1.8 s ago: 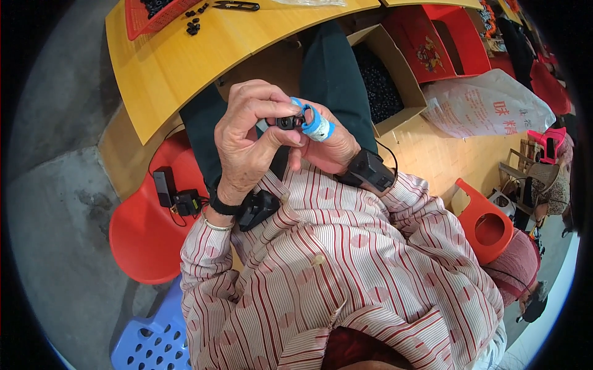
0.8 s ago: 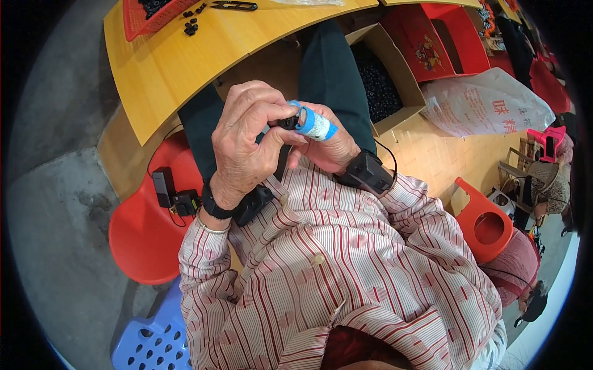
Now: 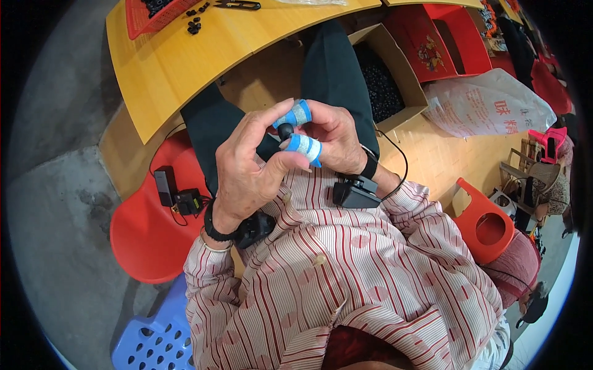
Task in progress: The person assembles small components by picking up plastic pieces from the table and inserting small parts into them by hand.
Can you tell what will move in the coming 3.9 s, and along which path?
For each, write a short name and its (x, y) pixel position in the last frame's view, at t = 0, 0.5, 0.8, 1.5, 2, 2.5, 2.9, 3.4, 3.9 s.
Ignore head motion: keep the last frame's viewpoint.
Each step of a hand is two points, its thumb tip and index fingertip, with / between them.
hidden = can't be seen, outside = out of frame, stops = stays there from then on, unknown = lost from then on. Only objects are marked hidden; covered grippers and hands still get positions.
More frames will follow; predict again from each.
black plastic cord stopper: (285, 130) (286, 133) (291, 114) (288, 123) (286, 123) (293, 122) (305, 128) (314, 129) (365, 76)
left hand: (314, 163)/(287, 106) (310, 157)/(286, 110) (301, 143)/(283, 100) (293, 131)/(292, 112) (292, 130)/(290, 112) (300, 132)/(296, 111) (307, 137)/(307, 115) (312, 137)/(313, 115) (302, 124)/(300, 94)
right hand: (286, 146)/(282, 123) (282, 153)/(279, 129) (306, 109)/(277, 116) (330, 108)/(274, 117) (335, 102)/(280, 118) (323, 102)/(288, 122) (331, 119)/(287, 120) (335, 121)/(295, 118) (377, 74)/(353, 71)

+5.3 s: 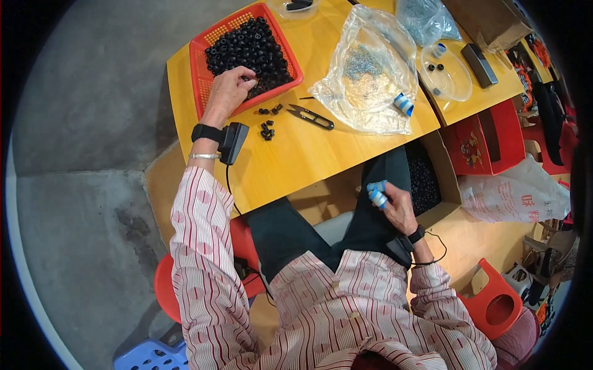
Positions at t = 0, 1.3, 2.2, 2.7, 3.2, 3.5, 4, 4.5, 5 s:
round black plastic shell: hidden (271, 159) (278, 146) (285, 151) (284, 152) (294, 157) (302, 158) (298, 158) (273, 152)
tiny metal spring: hidden hidden hidden hidden hidden hidden (301, 153) (298, 157) (273, 151)
left hand: (252, 81)/(252, 75) (274, 163)/(271, 154) (282, 148)/(278, 142) (287, 154)/(283, 147) (286, 157)/(284, 146) (296, 162)/(293, 150) (300, 162)/(301, 151) (295, 161)/(300, 151) (273, 158)/(272, 145)
right hand: (373, 195)/(371, 191) (301, 142)/(283, 125) (302, 147)/(288, 129) (386, 100)/(379, 90) (377, 100)/(377, 96) (341, 130)/(333, 108) (308, 159)/(297, 145) (315, 158)/(302, 141) (320, 142)/(312, 134)

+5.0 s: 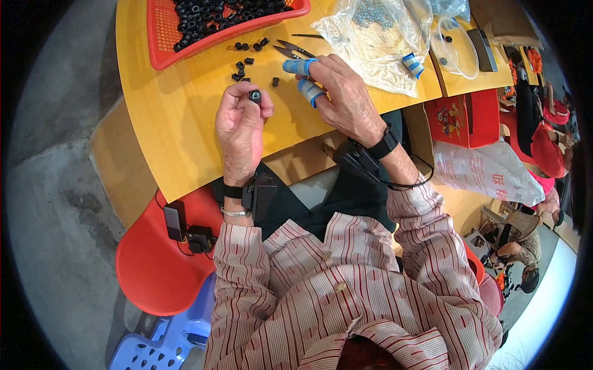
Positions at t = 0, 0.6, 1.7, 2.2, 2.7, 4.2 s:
round black plastic shell: (255, 95) (246, 92) (255, 90) (251, 89) (253, 90) (283, 97)
small black cylindrical insert: (275, 81) (274, 84) (268, 103) (261, 103) hidden (289, 97)
left hand: (256, 104)/(254, 87) (247, 99)/(244, 84) (258, 95)/(252, 81) (252, 94)/(247, 81) (256, 93)/(249, 81) (283, 104)/(282, 89)
right hand: (314, 88)/(306, 76) (303, 81)/(270, 70) (276, 98)/(272, 85) (280, 109)/(276, 79) (280, 115)/(271, 92) (302, 99)/(300, 70)

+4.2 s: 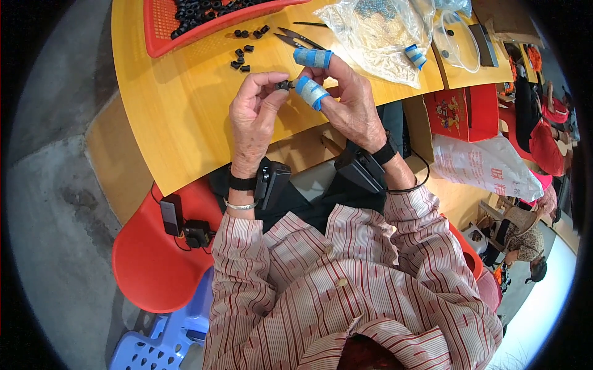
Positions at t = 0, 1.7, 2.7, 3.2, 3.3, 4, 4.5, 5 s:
round black plastic shell: (284, 85) (286, 92) (289, 92) (296, 94) (299, 96) (300, 102) stops
small black cylindrical insert: (291, 84) (295, 92) (298, 92) (302, 93) (302, 93) (302, 95) (302, 95) hidden
left hand: (284, 92)/(283, 77) (283, 94)/(289, 79) (288, 97)/(293, 83) (293, 97)/(296, 86) (297, 99)/(299, 87) (304, 106)/(306, 95) (299, 101)/(299, 89) (302, 104)/(301, 93)
right hand: (304, 87)/(302, 57) (302, 92)/(293, 70) (301, 95)/(296, 75) (307, 92)/(300, 76) (309, 94)/(303, 77) (310, 100)/(306, 83) (311, 95)/(301, 80) (314, 95)/(300, 87)

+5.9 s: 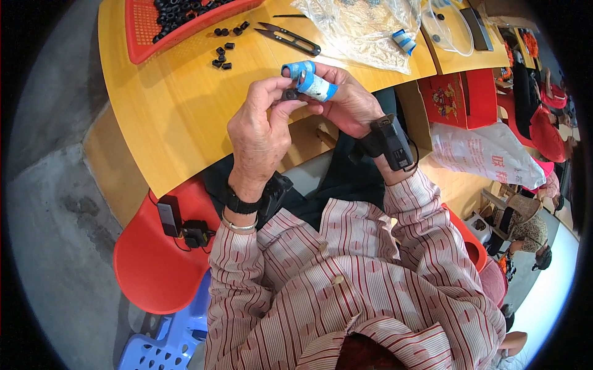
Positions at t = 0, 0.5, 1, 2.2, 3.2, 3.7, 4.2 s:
left hand: (293, 99)/(284, 82) (290, 100)/(287, 90) (294, 100)/(284, 87) (291, 101)/(284, 93) stops
right hand: (310, 84)/(288, 72) (305, 86)/(288, 71) (301, 84)/(285, 73) (302, 89)/(286, 73) (311, 93)/(287, 101) (314, 90)/(286, 102) (310, 91)/(281, 101)

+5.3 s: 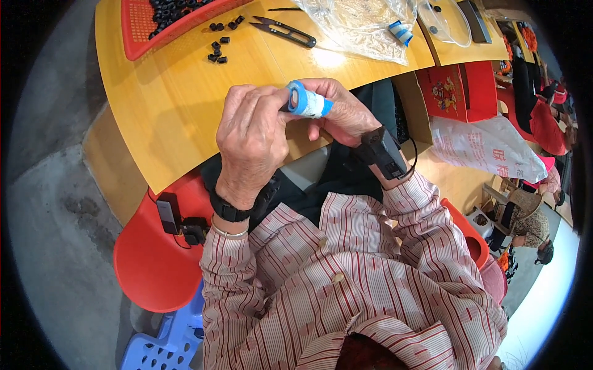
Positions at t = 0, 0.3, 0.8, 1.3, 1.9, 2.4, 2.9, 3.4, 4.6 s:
round black plastic shell: (285, 106) (282, 105) (282, 106) (277, 102) (280, 114) (282, 115) (283, 107) (274, 101) (294, 101)
left hand: (283, 108)/(283, 98) (286, 107)/(281, 97) (283, 106)/(279, 96) (277, 105)/(275, 95) (279, 116)/(277, 104) (290, 115)/(284, 104) (305, 146)/(285, 86) (290, 125)/(273, 86) (308, 110)/(298, 85)
right hand: (305, 99)/(279, 96) (307, 101)/(279, 97) (305, 100)/(277, 98) (300, 99)/(274, 95) (302, 106)/(268, 111) (297, 109)/(272, 110) (275, 131)/(294, 106) (268, 125)/(287, 100) (317, 95)/(281, 98)

